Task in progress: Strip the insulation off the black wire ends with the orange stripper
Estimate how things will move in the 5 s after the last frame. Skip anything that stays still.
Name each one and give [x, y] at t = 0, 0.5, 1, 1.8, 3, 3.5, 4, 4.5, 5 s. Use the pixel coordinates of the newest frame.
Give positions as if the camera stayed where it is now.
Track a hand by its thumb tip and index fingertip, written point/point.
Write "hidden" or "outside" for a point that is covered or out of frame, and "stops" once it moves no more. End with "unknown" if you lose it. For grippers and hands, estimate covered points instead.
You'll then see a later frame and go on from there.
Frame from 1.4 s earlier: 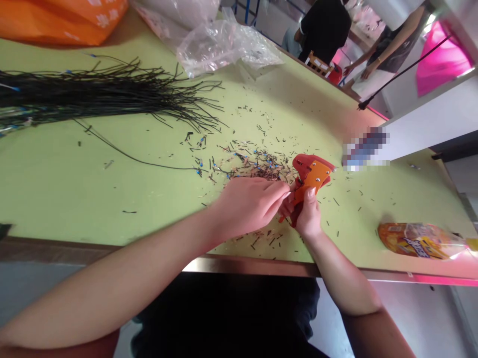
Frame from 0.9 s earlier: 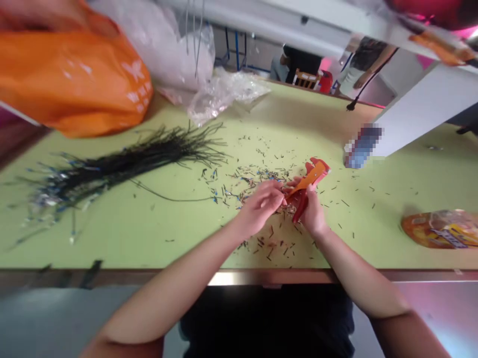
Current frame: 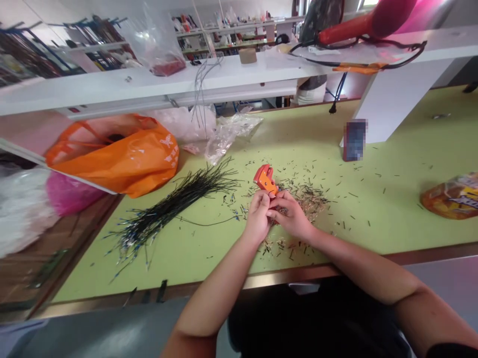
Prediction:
orange wire stripper: [268, 186] [265, 187] [269, 196] [274, 197] [277, 201] [279, 201] [280, 198] [266, 193] [271, 195]
short black wire: hidden hidden [296, 179] [300, 181] [298, 187] [298, 187] [297, 183] [320, 167] [304, 179]
left hand: [267, 194]/[268, 199] [266, 194]/[268, 188] [275, 199]/[251, 172] [285, 210]/[286, 206] [281, 213]/[283, 217] [287, 214]/[284, 219] [287, 204]/[282, 215] [276, 199]/[270, 209] [276, 203]/[277, 211]
right hand: [264, 211]/[265, 211] [288, 187]/[286, 195] [289, 186]/[284, 186] [299, 185]/[287, 189] [301, 186]/[292, 188] [299, 187]/[292, 190] [299, 183]/[294, 188] [314, 171]/[307, 180] [305, 177]/[305, 186]

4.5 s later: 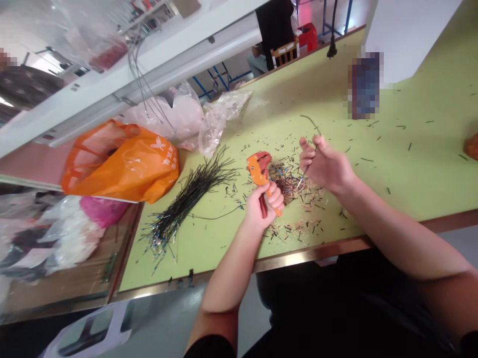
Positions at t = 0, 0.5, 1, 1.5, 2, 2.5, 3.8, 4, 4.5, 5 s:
orange wire stripper: [261, 178] [266, 179] [273, 182] stops
short black wire: [319, 135] [300, 154] [298, 159] [292, 165] [301, 159] [299, 161] [298, 163] stops
left hand: [273, 183]/[269, 194] [273, 187]/[277, 195] [279, 193]/[283, 199] [282, 191]/[285, 194] [280, 192]/[285, 195] [280, 192]/[284, 196] [275, 191]/[282, 197] [274, 193]/[281, 200] [279, 195]/[283, 203] [282, 192]/[278, 205]
right hand: [312, 141]/[305, 155] [300, 151]/[304, 162] [295, 157]/[299, 167] [290, 162]/[291, 175] [299, 161]/[307, 169] [297, 162]/[304, 170] [296, 162]/[298, 172] [298, 163]/[302, 171] [298, 165]/[297, 170] [294, 166]/[295, 172]

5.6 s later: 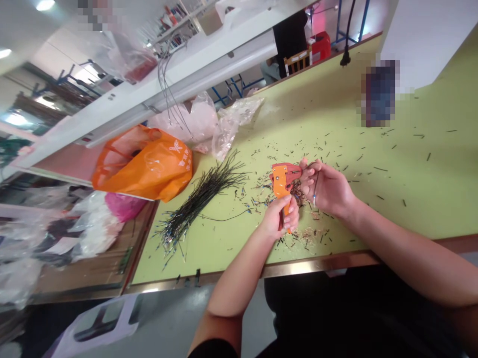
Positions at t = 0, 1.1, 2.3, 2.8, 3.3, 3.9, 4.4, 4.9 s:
orange wire stripper: [282, 188] [281, 190] [269, 184] [271, 184] [279, 189] [286, 191] stops
short black wire: [317, 171] [311, 171] hidden [330, 144] [316, 169] [317, 170] [315, 172] [306, 175]
left hand: [292, 196]/[289, 212] [296, 196]/[289, 213] [283, 194]/[284, 201] [283, 195]/[284, 200] [288, 199]/[292, 206] [293, 206]/[300, 211] [293, 207]/[300, 211] [299, 206]/[301, 203]
right hand: [311, 161]/[321, 168] [306, 164]/[313, 166] [364, 114]/[355, 119] [328, 138]/[331, 146] [320, 158]/[331, 162] [323, 159]/[335, 165] [320, 159]/[333, 167] [306, 179]/[312, 188]

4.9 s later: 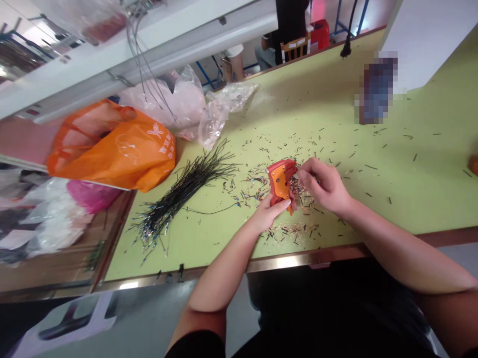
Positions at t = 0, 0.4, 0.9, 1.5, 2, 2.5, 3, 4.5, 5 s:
orange wire stripper: [281, 186] [276, 183] [279, 186] [282, 190] [277, 188] [277, 185] [265, 180] [278, 184] [276, 178]
short black wire: [300, 170] [312, 166] [314, 168] [316, 168] [313, 169] [312, 166] [330, 162] [297, 169] [294, 160]
left hand: [291, 201]/[293, 198] [284, 198]/[291, 196] [283, 202]/[293, 204] [287, 206]/[296, 208] [291, 201]/[285, 209] [283, 198]/[285, 210] [269, 190]/[277, 198] [289, 187]/[284, 204] [283, 185]/[284, 195]
right hand: [300, 174]/[305, 183] [313, 161]/[320, 173] [318, 153]/[330, 164] [319, 155]/[331, 165] [311, 155]/[325, 168] [309, 152]/[328, 164] [330, 141]/[346, 155] [290, 164]/[300, 168] [292, 155]/[300, 163]

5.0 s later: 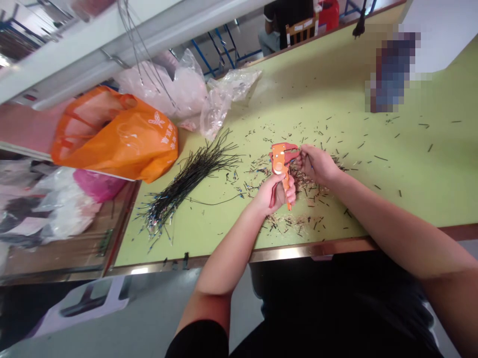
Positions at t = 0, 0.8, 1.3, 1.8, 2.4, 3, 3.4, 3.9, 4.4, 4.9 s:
orange wire stripper: [281, 168] [285, 171] [283, 172] [284, 173] [285, 174] [279, 174] [271, 169] [283, 176] stops
short black wire: [300, 150] [316, 150] [312, 152] [310, 155] [310, 157] [310, 157] [319, 152] [312, 157] [310, 157] [314, 159]
left hand: [288, 175]/[289, 186] [289, 180]/[292, 176] [281, 176]/[301, 176] [281, 179]/[301, 180] [283, 181]/[298, 186] [289, 180]/[285, 197] [279, 177]/[283, 188] [288, 188]/[293, 197] [289, 182]/[286, 197] [288, 183]/[286, 199]
right hand: [297, 144]/[306, 153] [314, 137]/[329, 147] [312, 140]/[328, 149] [308, 145]/[323, 154] [307, 143]/[316, 155] [305, 145]/[314, 156] [315, 139]/[328, 147] [308, 146]/[320, 155] [305, 148]/[313, 152] [307, 147]/[320, 153]

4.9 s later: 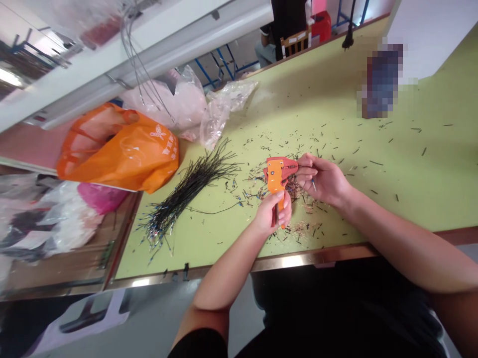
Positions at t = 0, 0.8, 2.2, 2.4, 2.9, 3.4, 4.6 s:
orange wire stripper: [276, 183] [235, 171] [282, 190] [284, 189] [284, 189] [284, 188] [256, 181]
short black wire: [308, 167] [347, 141] [314, 169] [315, 167] [315, 168] [313, 169] [330, 161]
left hand: [283, 191]/[283, 207] [233, 170]/[240, 181] [290, 204]/[294, 212] [285, 203]/[296, 209] [284, 203]/[295, 208] [288, 204]/[296, 209] [252, 183]/[255, 196]
right hand: [302, 156]/[314, 161] [353, 120]/[371, 137] [310, 152]/[329, 166] [315, 150]/[332, 162] [312, 149]/[331, 163] [309, 151]/[328, 164] [331, 139]/[355, 153]

